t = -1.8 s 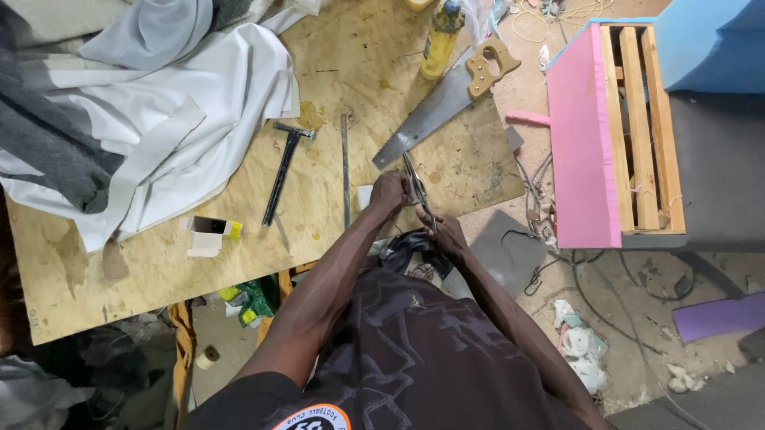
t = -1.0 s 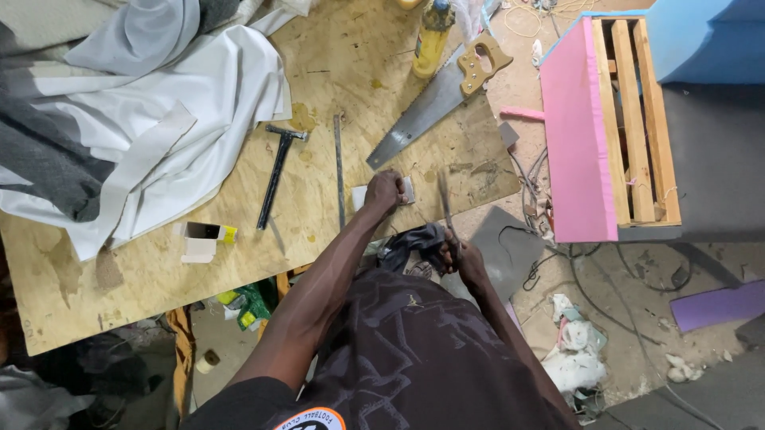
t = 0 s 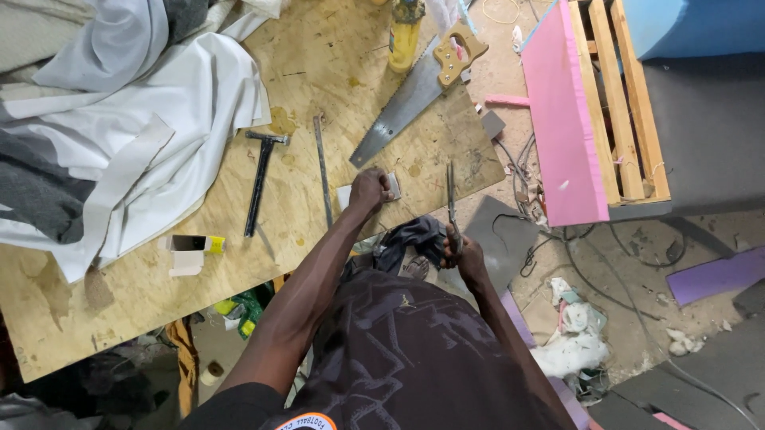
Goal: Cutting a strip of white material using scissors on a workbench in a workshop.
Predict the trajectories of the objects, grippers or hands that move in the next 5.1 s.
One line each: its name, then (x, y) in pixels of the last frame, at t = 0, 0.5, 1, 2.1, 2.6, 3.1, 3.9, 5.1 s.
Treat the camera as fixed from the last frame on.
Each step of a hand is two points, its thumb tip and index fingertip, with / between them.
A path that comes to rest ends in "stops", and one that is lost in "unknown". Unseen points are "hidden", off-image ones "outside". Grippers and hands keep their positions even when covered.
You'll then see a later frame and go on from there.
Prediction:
large metal scissors: (452, 210) (442, 212) (437, 214) (429, 224) (428, 225) (432, 232) (428, 255) (402, 262)
white strip of material: (368, 191) (367, 192) (367, 191) (371, 194) (380, 196) (387, 199) (390, 192) (373, 195)
left hand: (393, 197)/(387, 192) (393, 198)/(387, 192) (393, 197)/(387, 190) (346, 201)/(341, 203) (366, 221)/(359, 219) (384, 224)/(377, 222) (399, 211)/(396, 212) (378, 209)/(372, 214)
right hand: (446, 226)/(443, 246) (438, 235)/(445, 247) (434, 233)/(437, 252) (425, 243)/(425, 262) (424, 241)/(425, 259) (430, 249)/(432, 267) (432, 267)/(433, 298) (402, 277)/(399, 304)

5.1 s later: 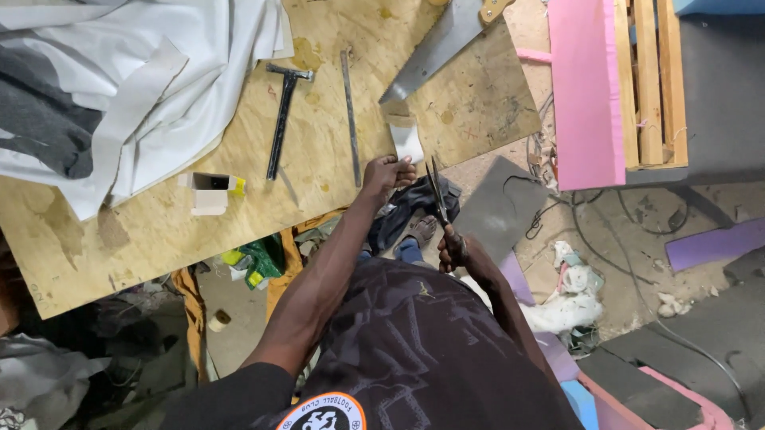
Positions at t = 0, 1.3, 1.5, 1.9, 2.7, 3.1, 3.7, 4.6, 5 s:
large metal scissors: (441, 209) (428, 196) (429, 194) (430, 196) (431, 193) (433, 191) (429, 188) stops
left hand: (411, 156)/(402, 162) (418, 161)/(412, 173) (416, 168)/(409, 175) stops
right hand: (442, 224)/(434, 252) (421, 216)/(422, 235) (420, 216)/(422, 235) (421, 217)/(429, 239) (424, 212)/(429, 234) (428, 212)/(437, 231) (427, 206)/(435, 231) (424, 203)/(426, 230) (423, 202)/(428, 226)

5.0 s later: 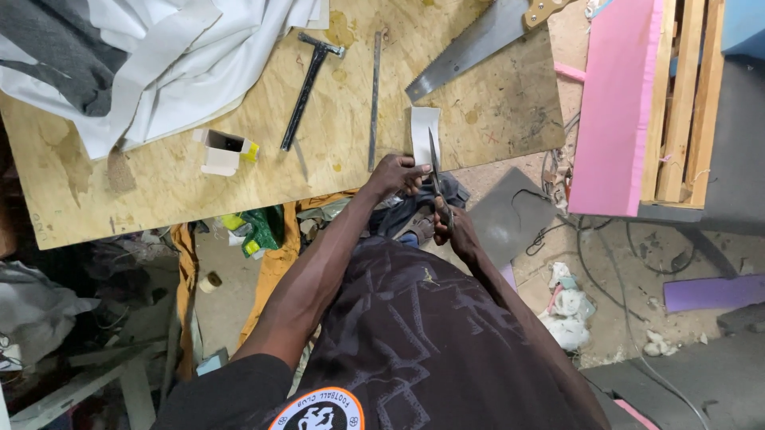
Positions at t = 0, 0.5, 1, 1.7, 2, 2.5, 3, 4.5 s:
large metal scissors: (438, 180) (435, 178) (434, 180) (433, 178) (435, 178) (434, 174) (434, 170) (426, 167)
left hand: (431, 166)/(423, 174) (430, 169)/(418, 175) (430, 173)/(416, 181) (430, 177)/(418, 183) (430, 178)/(417, 183) (429, 180)/(415, 185) (430, 181)/(415, 185) (414, 129)/(401, 145)
right hand: (430, 198)/(431, 223) (435, 194)/(429, 220) (429, 196)/(424, 223) (428, 194)/(427, 220) (430, 195)/(433, 221) (431, 190)/(432, 215) (430, 192)/(432, 213) (424, 188)/(420, 210)

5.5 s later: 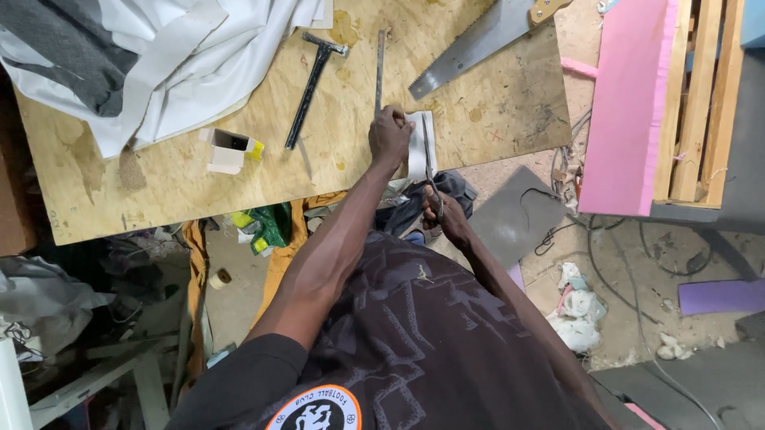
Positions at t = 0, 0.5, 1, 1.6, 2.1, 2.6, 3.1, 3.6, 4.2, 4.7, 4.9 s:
large metal scissors: (429, 168) (427, 170) (425, 166) (426, 171) (426, 164) (427, 159) (427, 158) (426, 155) (429, 153) stops
left hand: (414, 125)/(406, 122) (415, 146)/(415, 136) (416, 148)/(400, 142) (415, 150)/(409, 135) (416, 151)/(402, 151) stops
right hand: (424, 187)/(421, 207) (416, 188)/(416, 208) (409, 196)/(426, 212) (418, 220)/(422, 210) (417, 193)/(435, 205) (410, 186)/(431, 206) (420, 186)/(441, 205) (427, 188)/(439, 197) (425, 182)/(441, 184) (418, 178)/(437, 193) (424, 179)/(437, 184)

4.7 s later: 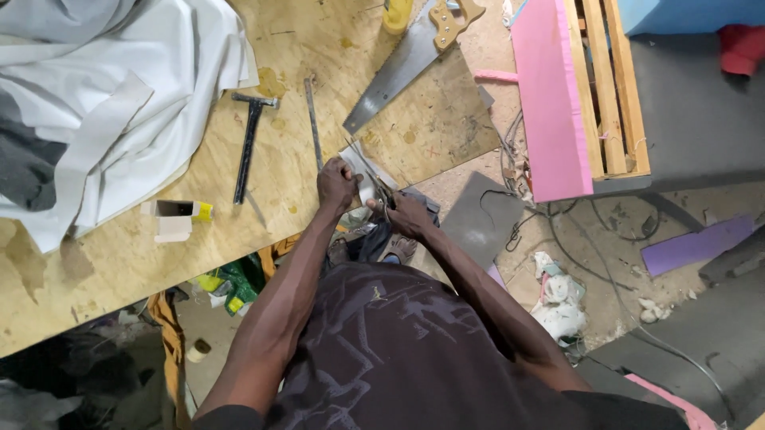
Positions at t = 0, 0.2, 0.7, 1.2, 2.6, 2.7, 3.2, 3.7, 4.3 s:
large metal scissors: (375, 179) (373, 175) (370, 175) (369, 172) (370, 171) (370, 170) (367, 167) (363, 161) (361, 162)
right hand: (368, 204)/(391, 215) (375, 204)/(389, 206) (360, 207)/(390, 215) (381, 216)/(385, 210) (365, 191)/(385, 206) (366, 191)/(384, 208) (364, 191)/(380, 201) (378, 196)/(366, 180) (372, 170)/(374, 187)

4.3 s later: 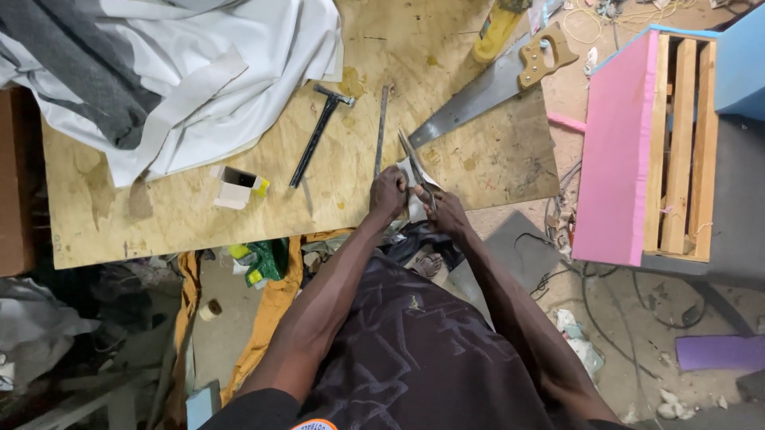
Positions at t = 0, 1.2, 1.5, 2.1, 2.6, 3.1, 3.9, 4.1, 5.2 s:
large metal scissors: (418, 174) (432, 262) (439, 256) (450, 258) (440, 245) (435, 242) (432, 237) (432, 230) (428, 221)
left hand: (408, 187)/(400, 190) (417, 205)/(415, 219) (419, 209)/(418, 219) (424, 220)/(426, 230) (427, 228)/(428, 234) (424, 224)/(423, 232) (423, 220)/(421, 231) (424, 220)/(421, 228) (418, 212)/(417, 220)
right hand: (428, 184)/(425, 202) (433, 270)/(423, 303) (438, 266)/(433, 299) (447, 280)/(449, 298) (437, 267)/(439, 283) (434, 264)/(440, 285) (427, 260)/(438, 280) (426, 253)/(433, 272) (424, 243)/(435, 264)

